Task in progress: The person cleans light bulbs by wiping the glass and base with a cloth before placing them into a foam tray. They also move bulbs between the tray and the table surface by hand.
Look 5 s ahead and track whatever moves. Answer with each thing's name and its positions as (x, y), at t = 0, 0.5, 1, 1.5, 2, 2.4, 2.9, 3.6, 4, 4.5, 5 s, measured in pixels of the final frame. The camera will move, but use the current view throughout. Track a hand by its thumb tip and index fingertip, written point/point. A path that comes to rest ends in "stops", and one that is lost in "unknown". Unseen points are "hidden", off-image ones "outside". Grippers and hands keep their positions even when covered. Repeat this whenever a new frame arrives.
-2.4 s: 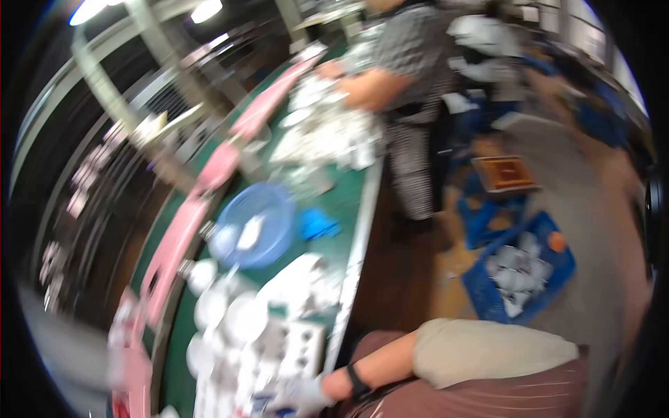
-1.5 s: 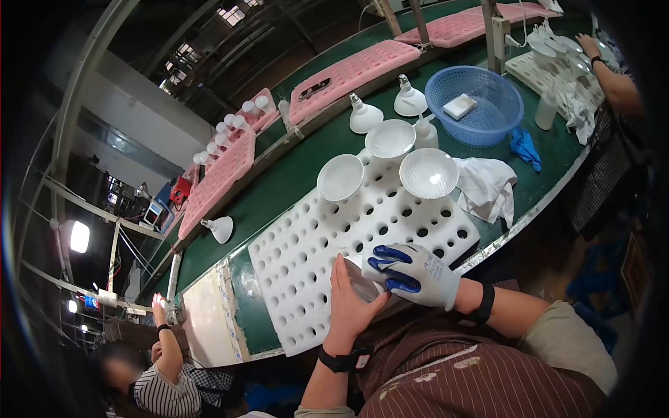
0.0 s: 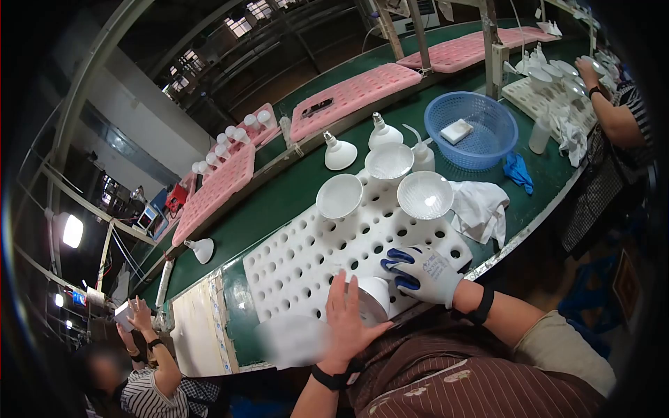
white reflector light bulb: (373, 298) (375, 301) (350, 299) (332, 307) (325, 316) (352, 307) (394, 301) (339, 298) (400, 332) (365, 317) (341, 308)
white wiping cloth: (479, 210) (479, 210) (479, 210) (479, 210) (479, 210) (483, 217) (431, 301) (381, 321) (352, 324) (364, 269) (340, 285)
white sponge pad: (387, 274) (378, 278) (381, 254) (349, 258) (379, 231) stops
left hand: (385, 320)/(350, 275) (393, 318)/(350, 276) (366, 327)/(318, 291) (324, 329)/(309, 296) (294, 328)/(319, 299) (328, 315)/(337, 291) (401, 324)/(368, 272) (298, 300)/(343, 276) (362, 308)/(390, 295) (325, 310)/(376, 289) (329, 311)/(316, 293)
right hand: (397, 285)/(384, 264) (393, 289)/(379, 268) (393, 262)/(381, 243) (368, 272)/(356, 249) (426, 245)/(421, 220) (488, 217)/(485, 200) (418, 279)/(416, 265) (420, 308)/(402, 294) (390, 310)/(359, 284) (368, 285)/(355, 263) (345, 287)/(341, 260)

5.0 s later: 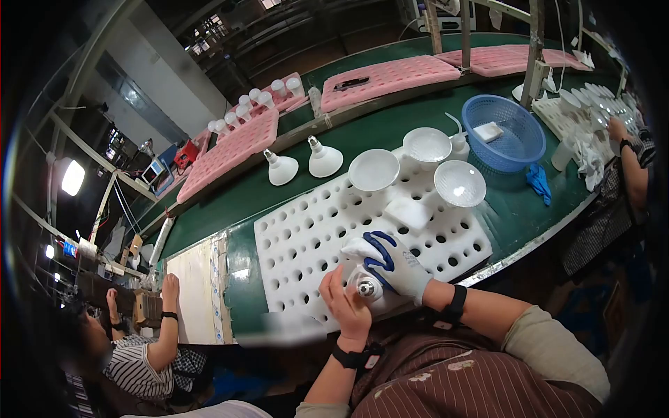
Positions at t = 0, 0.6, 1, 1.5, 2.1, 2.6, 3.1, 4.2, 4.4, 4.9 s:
white reflector light bulb: (363, 285) (333, 268) (330, 278) (367, 294) (346, 304) (324, 314) (352, 281) (361, 287) stops
white wiping cloth: (362, 261) (352, 276) (351, 280) (365, 266) (402, 239) (404, 246) (405, 315) (381, 266) (381, 267) (387, 264)
left hand: (351, 286)/(340, 266) (329, 271)/(335, 275) (307, 276)/(318, 279) (338, 280)/(352, 276) (341, 284)/(357, 272) (315, 285)/(329, 268) (369, 285)/(377, 271) (367, 289)/(347, 255) (355, 264)/(350, 255) unknown
right hand: (368, 264)/(367, 236) (358, 265)/(349, 243) (367, 271)/(353, 240) (375, 252)/(365, 231) (406, 252)/(395, 224) (407, 254)/(402, 222) (364, 303)/(356, 270) (384, 288)/(371, 264) (385, 287)/(373, 267) unknown

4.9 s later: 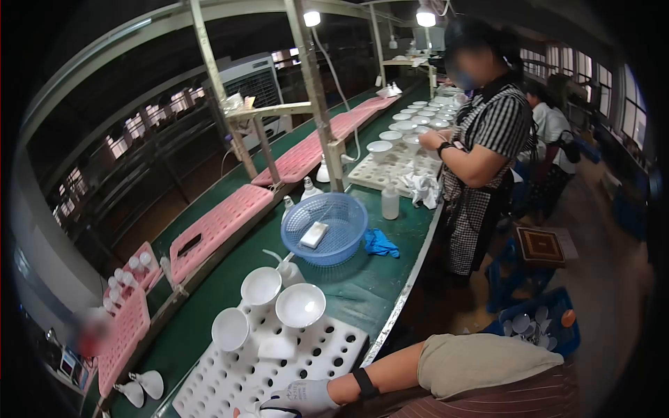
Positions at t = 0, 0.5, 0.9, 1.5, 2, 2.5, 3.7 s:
white reflector light bulb: outside outside outside outside outside (172, 357) (163, 347)
white reflector light bulb: (230, 330) (230, 330) (230, 330) (230, 330) (230, 330) (230, 330) (217, 353)
white wiping cloth: (283, 396) (285, 393) (286, 389) (276, 401) (279, 385) (366, 319) hidden

